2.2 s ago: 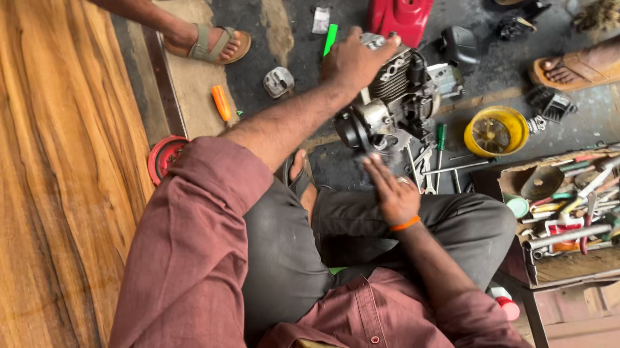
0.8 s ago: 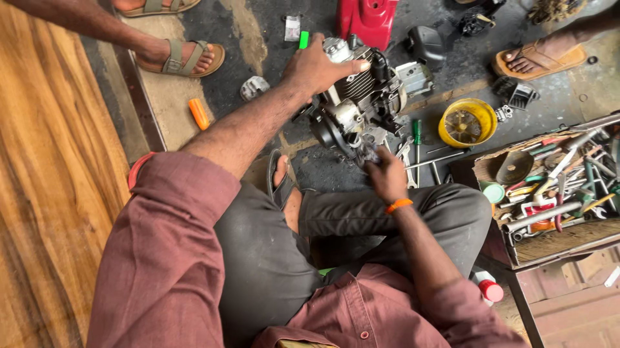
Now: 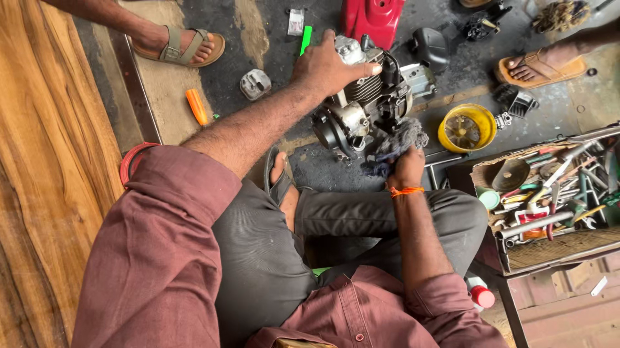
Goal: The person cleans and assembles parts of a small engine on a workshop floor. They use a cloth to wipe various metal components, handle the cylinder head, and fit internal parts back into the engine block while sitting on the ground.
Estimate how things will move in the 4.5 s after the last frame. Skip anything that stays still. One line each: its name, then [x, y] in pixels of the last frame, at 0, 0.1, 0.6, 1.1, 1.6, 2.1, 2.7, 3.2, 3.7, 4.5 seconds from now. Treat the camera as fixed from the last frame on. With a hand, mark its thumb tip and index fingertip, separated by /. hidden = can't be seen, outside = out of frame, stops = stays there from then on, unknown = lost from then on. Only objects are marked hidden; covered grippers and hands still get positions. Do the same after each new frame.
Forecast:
grey-blue cleaning rag: [397, 143] [402, 140] [402, 143] [402, 149] [393, 144] [407, 127] [452, 133] [402, 157] [398, 161] [398, 161]
left hand: [374, 71]/[327, 31] [376, 72]/[328, 28] [378, 75]/[334, 31] [381, 77]/[337, 34] [379, 71]/[336, 29] [371, 77]/[324, 36] [373, 59]/[329, 24] [366, 76]/[328, 28] [359, 87]/[342, 42] [376, 90]/[353, 32]
right hand: [408, 134]/[402, 132] [411, 138]/[407, 137] [398, 137]/[390, 144] [411, 146]/[404, 148] [414, 139]/[396, 143] [399, 131]/[394, 135] [438, 124]/[437, 120] [399, 174]/[422, 166] [420, 191]/[436, 186] [410, 178]/[424, 178]

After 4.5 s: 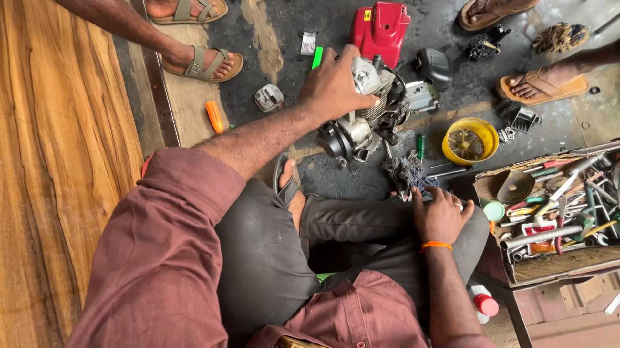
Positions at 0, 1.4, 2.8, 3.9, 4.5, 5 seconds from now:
small metal engine block: [362, 110] [376, 99] [351, 107] [356, 111] [358, 107] [348, 123]
left hand: [376, 106]/[353, 55] [385, 109]/[351, 48] [348, 108]/[327, 65] [354, 129]/[354, 71] [357, 131]/[357, 73] [221, 165]/[243, 168]
right hand: [415, 191]/[429, 191] [348, 141]/[365, 124] [348, 149]/[352, 121] [357, 155]/[370, 123] [364, 153]/[370, 123] [341, 216]/[364, 212]

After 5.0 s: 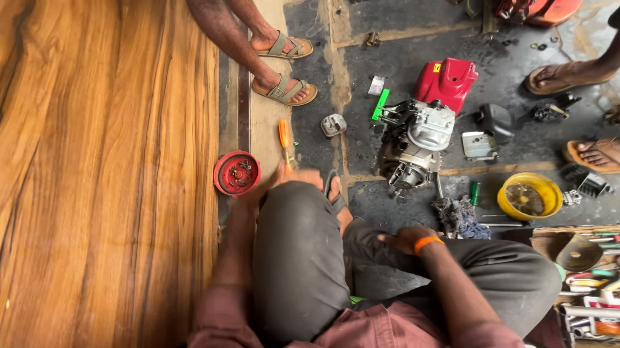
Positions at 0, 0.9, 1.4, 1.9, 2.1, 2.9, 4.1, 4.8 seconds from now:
small metal engine block: [418, 141] [418, 141] [418, 141] [418, 141] [418, 141] [418, 141] [418, 141] [420, 155]
grey-blue cleaning rag: [459, 218] [459, 218] [459, 218] [459, 218] [440, 218] [394, 238] [403, 213] [412, 215]
left hand: [294, 162]/[306, 172] [215, 255]/[226, 239] [308, 235]/[299, 233] [338, 169]/[333, 172] [347, 141]/[352, 149] [391, 205]/[410, 225] [440, 146]/[437, 74] [441, 165]/[444, 104]
right hand: [380, 237]/[402, 241] [383, 266]/[412, 245] [360, 322]/[376, 288] [445, 216]/[435, 221] [452, 194]/[452, 204] [405, 261]/[399, 223] [433, 191]/[410, 190] [433, 190]/[418, 187]

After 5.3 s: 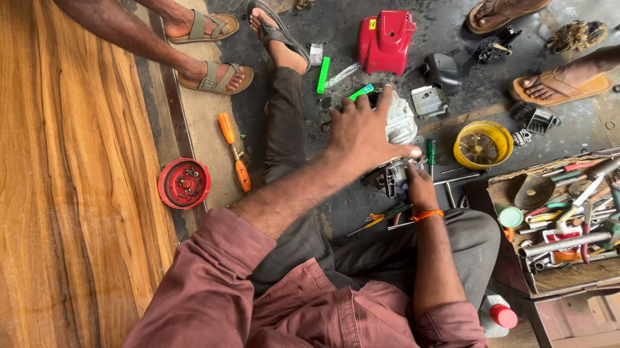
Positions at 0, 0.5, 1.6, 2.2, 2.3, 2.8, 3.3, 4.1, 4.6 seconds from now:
small metal engine block: [386, 141] [373, 125] [388, 140] [376, 139] [374, 141] [382, 128] [371, 130] stops
grey-blue cleaning rag: [405, 186] [417, 201] [424, 154] [417, 155] [415, 156] [422, 144] [415, 207] [417, 187] [365, 118]
left hand: [412, 159]/[383, 86] [332, 192]/[343, 201] [420, 118]/[398, 97] [408, 112]/[392, 100] [405, 113]/[393, 101] [421, 98]/[405, 76] [313, 165]/[318, 177] [321, 179]/[322, 188] [339, 128]/[342, 106]
right hand: [410, 164]/[405, 168] [414, 214]/[416, 192] [416, 164]/[419, 141] [409, 163]/[408, 145] [408, 166]/[407, 147] [417, 152]/[417, 135] [428, 210]/[428, 198] [408, 191]/[417, 180] [381, 142]/[375, 103]

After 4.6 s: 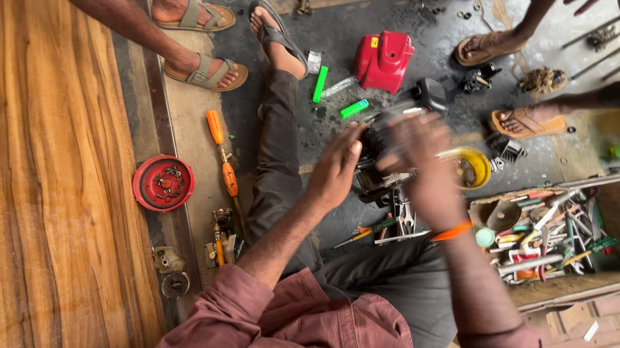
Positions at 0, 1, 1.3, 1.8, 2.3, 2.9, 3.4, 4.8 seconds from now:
grey-blue cleaning rag: [389, 137] [365, 160] [474, 143] [464, 141] [408, 106] [411, 103] [408, 104] [355, 239]
left hand: [357, 144]/[359, 120] [349, 158]/[356, 140] [363, 158]/[358, 142] [374, 170]/[368, 152] [376, 168]/[371, 159] [383, 147]/[376, 142] [386, 146]/[379, 142] [342, 223]/[354, 224]
right hand: [399, 163]/[402, 123] [369, 183]/[368, 161] [482, 155]/[484, 143] [457, 162]/[458, 146] [410, 100]/[420, 101] [414, 100]/[425, 103] [412, 104]/[424, 108] [348, 266]/[362, 238]

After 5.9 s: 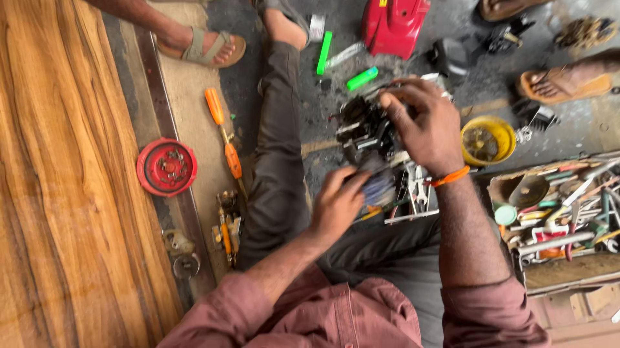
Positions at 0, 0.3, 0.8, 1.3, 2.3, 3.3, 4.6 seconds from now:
grey-blue cleaning rag: [376, 186] [388, 186] [387, 185] [328, 178] [405, 198] [395, 186] [348, 192]
left hand: [358, 195]/[365, 174] [373, 198]/[382, 174] [361, 196]/[380, 176] [315, 174]/[314, 171] [385, 202]/[391, 190] [377, 196]/[397, 176] [340, 198]/[337, 186]
right hand: [383, 100]/[385, 95] [385, 103]/[387, 97] [385, 97]/[388, 92] [459, 89]/[439, 70] [398, 203]/[427, 162] [392, 200]/[425, 163] [390, 202]/[410, 180]

